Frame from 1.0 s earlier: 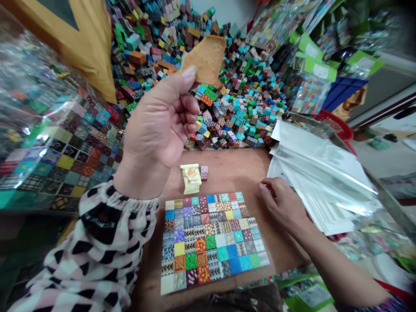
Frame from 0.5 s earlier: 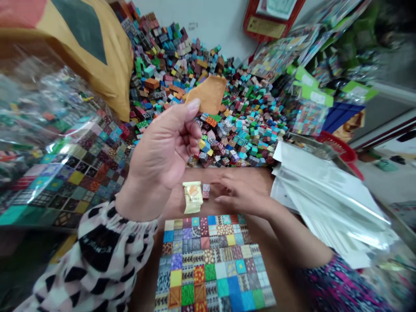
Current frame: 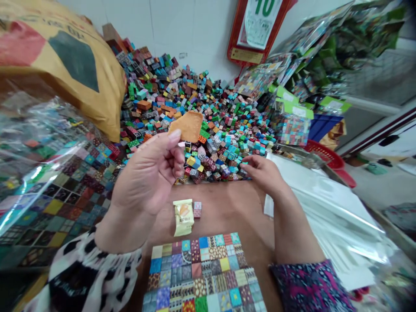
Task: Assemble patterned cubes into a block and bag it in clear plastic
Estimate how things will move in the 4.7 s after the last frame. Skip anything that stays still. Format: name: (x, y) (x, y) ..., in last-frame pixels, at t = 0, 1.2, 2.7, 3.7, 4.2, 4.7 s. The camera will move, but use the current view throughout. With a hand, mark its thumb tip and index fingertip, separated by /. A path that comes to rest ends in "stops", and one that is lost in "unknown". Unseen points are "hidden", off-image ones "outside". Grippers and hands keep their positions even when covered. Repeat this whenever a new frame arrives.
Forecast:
golden cracker: (188, 127) (198, 138) (201, 141) (199, 140) (202, 142) (202, 142)
left hand: (178, 133)/(174, 144) (193, 145)/(185, 153) (198, 148)/(189, 157) (196, 146)/(185, 155) (198, 147)/(189, 157) (197, 148)/(190, 156)
right hand: (239, 166)/(239, 165) (230, 166)/(229, 165) (231, 167)/(233, 166) (226, 152)/(236, 149) (225, 153)/(235, 149) (229, 160)/(243, 149)

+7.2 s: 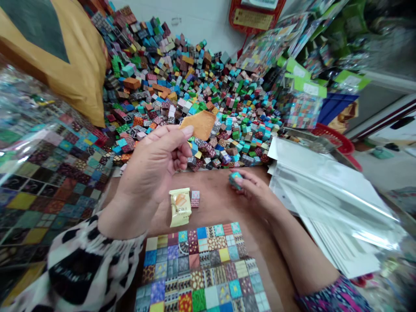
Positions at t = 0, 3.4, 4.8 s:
square of four turquoise cubes: (235, 180) (218, 196) (218, 196)
turquoise cube: hidden (221, 174) (229, 193)
right hand: (232, 180)/(228, 173) (229, 181)/(223, 173) (235, 195)/(229, 193)

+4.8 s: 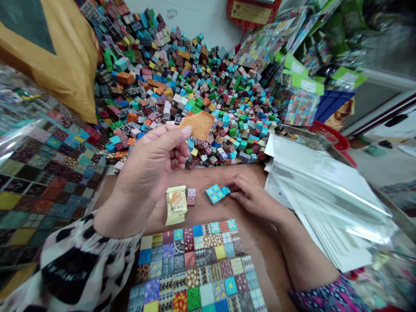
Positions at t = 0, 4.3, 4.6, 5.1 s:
right hand: (231, 193)/(226, 191) (224, 189)/(227, 185) (225, 193)/(225, 188) (225, 184)/(221, 177)

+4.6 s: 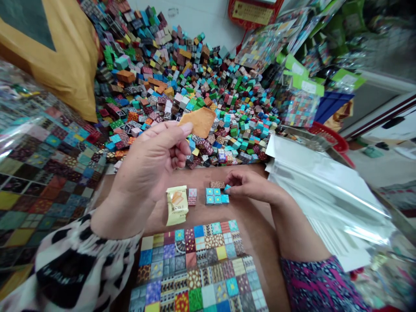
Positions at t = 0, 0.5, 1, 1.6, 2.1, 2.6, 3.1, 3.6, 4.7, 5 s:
turquoise cube: (228, 188) (228, 183) (227, 178) (226, 178) (227, 178) (224, 190) (225, 189) (223, 193) (217, 193) (219, 193)
brown patterned cube pair: (218, 185) (218, 182) (217, 176) (216, 175) stops
right hand: (226, 193)/(226, 188) (226, 184)/(222, 177) (219, 180)/(220, 178) (226, 182)/(228, 179) (226, 184)/(220, 179) (223, 189)/(219, 190) (221, 206)/(217, 189) (220, 204)/(210, 189) (207, 206)/(208, 193) (207, 209)/(207, 191)

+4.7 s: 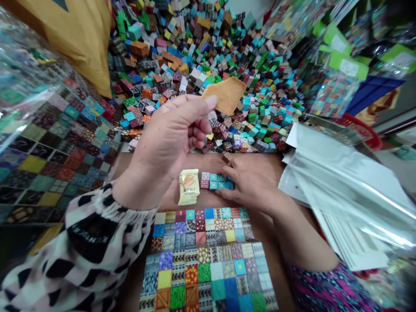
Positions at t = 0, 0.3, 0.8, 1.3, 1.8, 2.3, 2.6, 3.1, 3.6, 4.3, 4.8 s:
brown patterned cube pair: (227, 159) (227, 159) (227, 159) (227, 159) (227, 159) (227, 159) (227, 159) (229, 159) (243, 178) (239, 180) (241, 181)
right hand: (218, 190)/(218, 178) (218, 193)/(218, 175) (222, 193)/(221, 177) (229, 192)/(224, 174) (231, 191)/(223, 174) (233, 184)/(226, 163) (241, 164)/(231, 159) (238, 167)/(225, 154) (248, 184)/(244, 180) (233, 186)/(229, 181) (234, 189)/(230, 182)

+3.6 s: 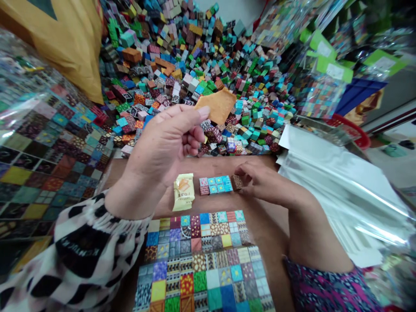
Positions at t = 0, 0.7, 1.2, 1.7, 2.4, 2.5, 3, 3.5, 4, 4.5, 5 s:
golden cracker: (218, 106) (216, 105) (216, 107) (217, 106) (214, 106) (212, 105) (210, 103) (212, 103) (212, 104) (210, 101) (213, 105)
pink brick-pattern cube pair: (204, 186) (204, 186) (204, 186) (200, 187) (205, 189) (193, 210) (158, 245) (148, 253) (147, 249) stops
square of four turquoise cubes: (216, 185) (216, 185) (216, 185) (213, 186) (219, 189) (211, 208) (180, 238) (170, 247) stops
turquoise cube: (228, 187) (227, 188) (228, 191) (224, 190) (230, 195) (223, 213) (195, 241) (187, 250) stops
turquoise cube: (226, 179) (226, 181) (227, 183) (223, 183) (229, 186) (221, 202) (194, 229) (187, 238) (186, 234) stops
brown patterned cube pair: (237, 181) (234, 183) (235, 185) (230, 187) (236, 190) (229, 207) (219, 218) (208, 229) (198, 241) stops
right hand: (243, 187)/(239, 183) (228, 190)/(224, 184) (229, 193)/(225, 185) (218, 197)/(213, 180) (220, 201)/(212, 186) (213, 220)/(206, 205) (187, 254)/(174, 234) (182, 254)/(171, 244) (205, 181)/(202, 182) (237, 149)/(235, 150) (220, 157)/(225, 137)

